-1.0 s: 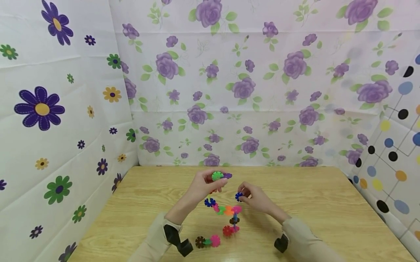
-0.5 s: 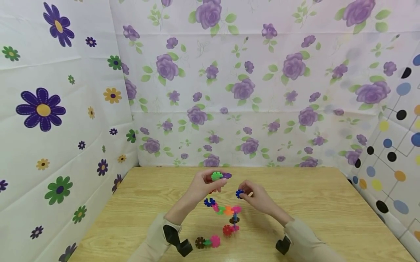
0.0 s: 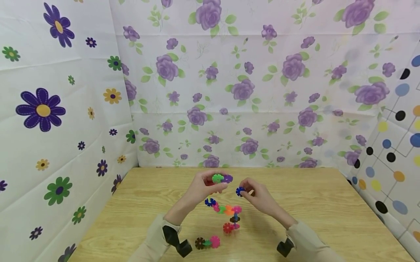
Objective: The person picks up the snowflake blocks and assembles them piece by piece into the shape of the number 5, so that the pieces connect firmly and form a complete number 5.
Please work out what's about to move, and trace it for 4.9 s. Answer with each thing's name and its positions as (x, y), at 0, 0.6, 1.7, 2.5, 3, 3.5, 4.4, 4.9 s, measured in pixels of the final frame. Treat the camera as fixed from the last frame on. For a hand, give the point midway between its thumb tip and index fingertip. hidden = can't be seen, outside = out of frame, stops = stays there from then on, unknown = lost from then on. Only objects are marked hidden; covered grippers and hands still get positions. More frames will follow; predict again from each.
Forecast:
blue snowflake block: (240, 191) (243, 187) (244, 186) (242, 184) (243, 182) (244, 181) (243, 175) (240, 171)
left hand: (225, 178) (226, 181) (230, 184) (229, 186) (230, 183) (228, 183) (231, 172) (228, 169)
right hand: (236, 188) (239, 183) (240, 183) (238, 182) (238, 179) (230, 210) (230, 231) (230, 233)

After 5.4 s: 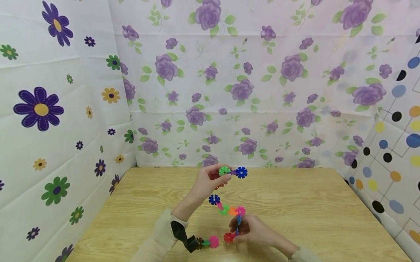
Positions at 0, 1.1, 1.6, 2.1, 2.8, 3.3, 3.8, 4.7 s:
long multicolored snowflake block chain: (225, 210) (227, 223) (229, 222) (237, 204) (231, 187) (232, 193) (237, 210) (236, 214)
blue snowflake block: (241, 172) (255, 193) (262, 198) (269, 188) (270, 199) (250, 234) (233, 253) (227, 251)
left hand: (228, 171) (237, 175) (240, 178) (221, 213) (224, 193) (216, 187) (223, 197) (215, 207)
right hand: (228, 229) (230, 177) (234, 183) (245, 171) (256, 177) (258, 216) (251, 243) (245, 243)

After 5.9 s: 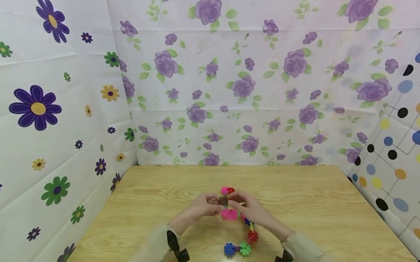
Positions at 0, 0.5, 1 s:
short brown-green-pink snowflake block chain: (224, 208) (237, 193) hidden
left hand: (221, 204) (229, 193) unknown
right hand: (225, 199) (230, 189) unknown

